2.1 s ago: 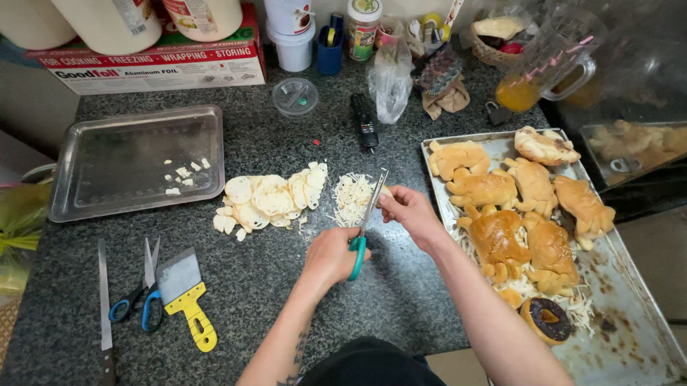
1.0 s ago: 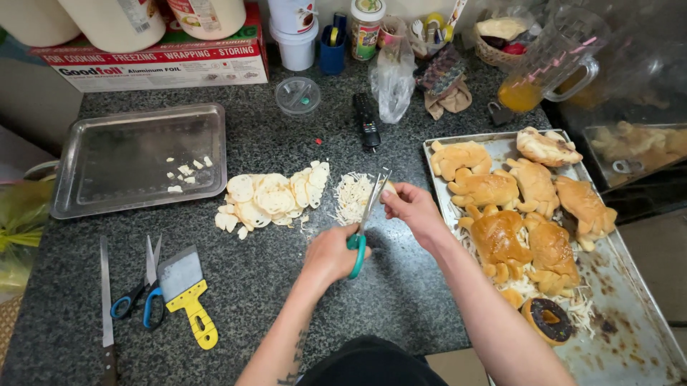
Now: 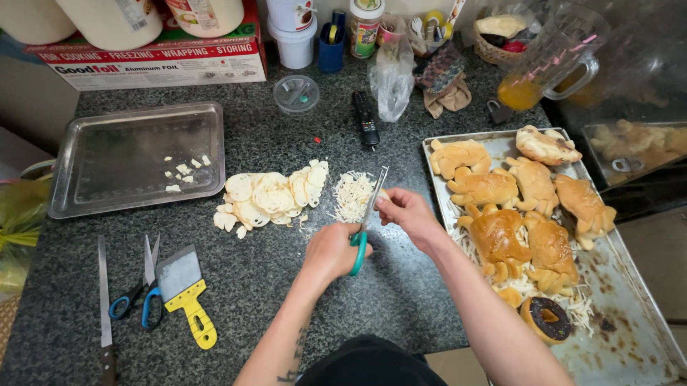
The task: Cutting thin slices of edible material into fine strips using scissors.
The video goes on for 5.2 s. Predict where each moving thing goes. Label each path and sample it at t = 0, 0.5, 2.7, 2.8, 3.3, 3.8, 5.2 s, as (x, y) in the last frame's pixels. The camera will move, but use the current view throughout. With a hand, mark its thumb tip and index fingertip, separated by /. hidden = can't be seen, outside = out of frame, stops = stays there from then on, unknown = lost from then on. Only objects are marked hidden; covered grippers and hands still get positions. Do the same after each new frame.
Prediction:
teal-handled scissors: (365, 224) (365, 225) (407, 211) (408, 209) (413, 193) (349, 205) (361, 221)
thin cream-colored food slice: (382, 196) (382, 197) (410, 203) (411, 202) (410, 192) (388, 177) (380, 187)
left hand: (369, 249)/(364, 245) (369, 248)/(363, 244) outside outside (401, 231)/(404, 219) (356, 225)/(340, 211) (364, 247)/(357, 240)
right hand: (376, 200)/(377, 202) (375, 202)/(376, 201) (411, 201)/(405, 202) (412, 200)/(406, 201) (415, 187)/(404, 186) (388, 182)/(385, 180) (379, 193)/(374, 194)

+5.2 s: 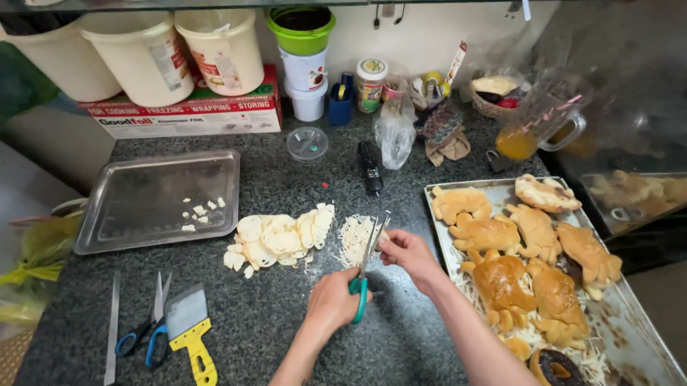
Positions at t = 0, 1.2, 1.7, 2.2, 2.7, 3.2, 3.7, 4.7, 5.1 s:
left hand: (365, 296)/(359, 289) (369, 295)/(365, 289) (369, 298)/(360, 278) (369, 297)/(364, 287) (369, 297)/(364, 289) (366, 295)/(357, 277) (371, 299)/(364, 283) (368, 295)/(357, 274) (369, 297)/(363, 282)

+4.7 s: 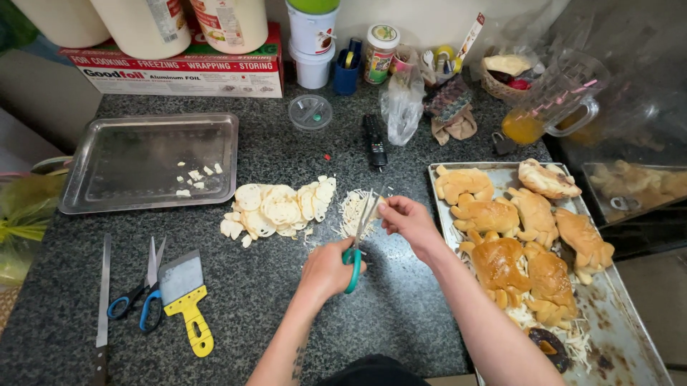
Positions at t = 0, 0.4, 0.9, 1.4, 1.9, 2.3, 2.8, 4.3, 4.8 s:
left hand: (366, 265)/(354, 244) (366, 267)/(360, 253) (368, 264)/(363, 255) (363, 265)/(353, 243) (365, 267)/(362, 256) (365, 266)/(361, 256) (365, 263)/(354, 243) (366, 265)/(360, 262) (365, 268)/(360, 255)

